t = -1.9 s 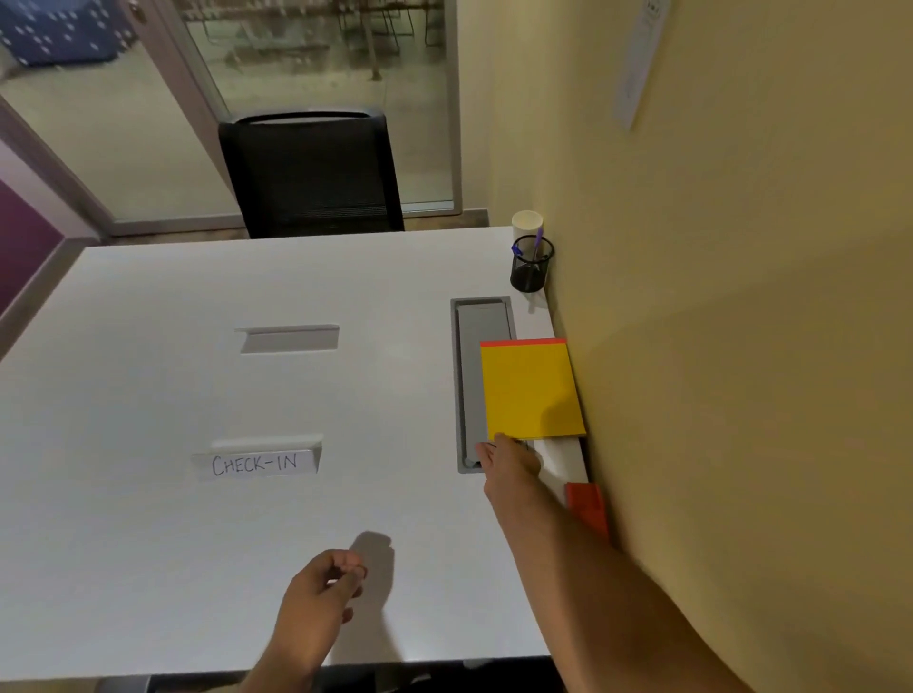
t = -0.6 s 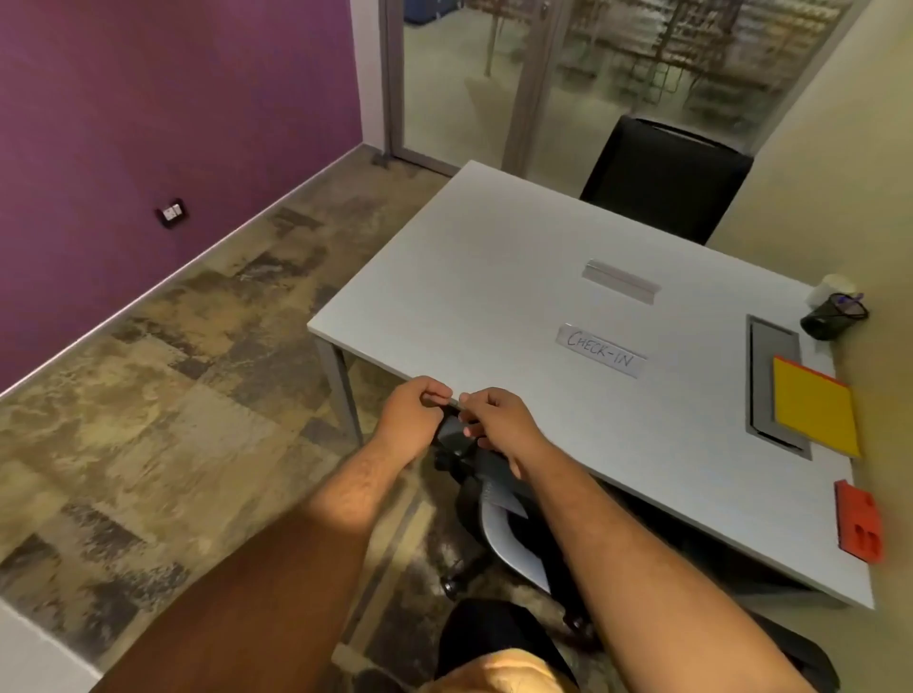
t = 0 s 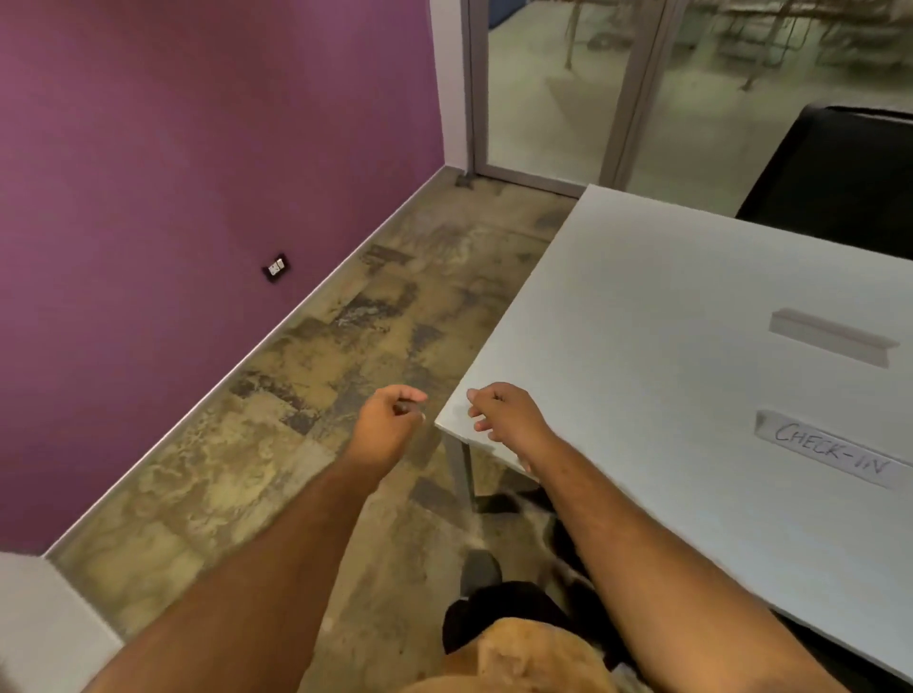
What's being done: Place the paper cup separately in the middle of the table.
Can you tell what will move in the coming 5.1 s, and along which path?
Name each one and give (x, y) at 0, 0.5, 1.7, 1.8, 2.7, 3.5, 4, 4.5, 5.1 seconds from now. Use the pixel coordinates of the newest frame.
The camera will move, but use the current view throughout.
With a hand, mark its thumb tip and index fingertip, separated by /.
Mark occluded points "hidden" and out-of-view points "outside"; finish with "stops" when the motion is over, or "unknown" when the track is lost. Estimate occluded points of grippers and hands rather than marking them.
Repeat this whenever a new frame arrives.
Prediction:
left hand: (414, 418)/(422, 404) (387, 274)/(395, 266) (502, 134)/(509, 124) (522, 120)/(529, 111) (693, 55)/(707, 51) outside outside outside outside
right hand: (470, 388)/(469, 406) (423, 259)/(427, 272) (531, 152)/(547, 158) (551, 140)/(568, 147) (709, 55)/(729, 62) outside outside outside outside

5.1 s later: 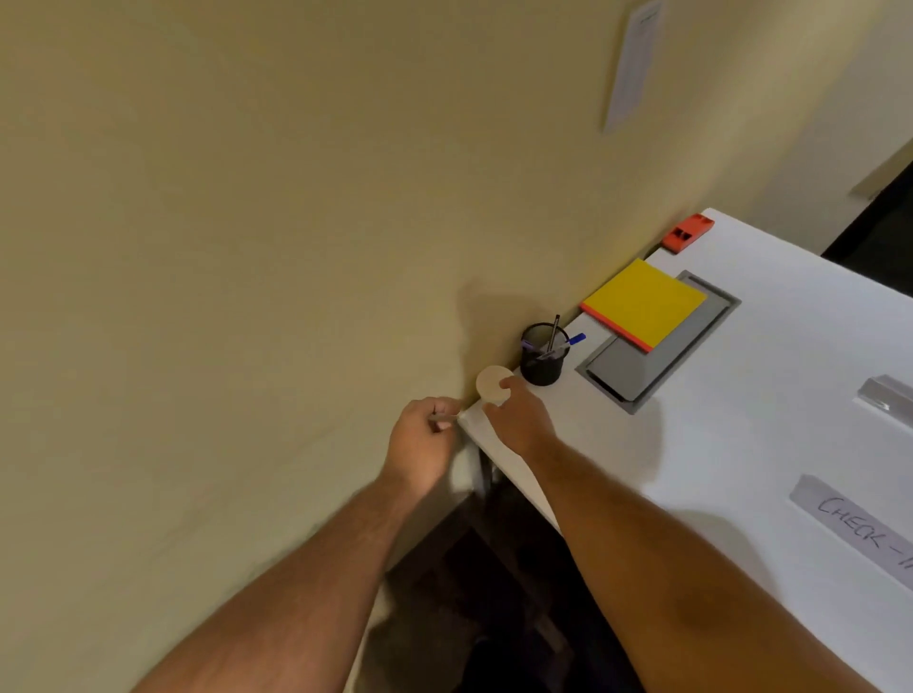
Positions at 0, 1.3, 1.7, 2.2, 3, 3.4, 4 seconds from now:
white paper cup: (494, 383) (630, 571) outside outside outside outside outside
white paper cup: (494, 390) (580, 582) outside outside outside outside outside
left hand: (447, 433)/(461, 426) (599, 692)/(589, 607) outside outside outside outside outside
right hand: (489, 405)/(501, 388) (673, 681)/(654, 683) outside outside outside outside outside

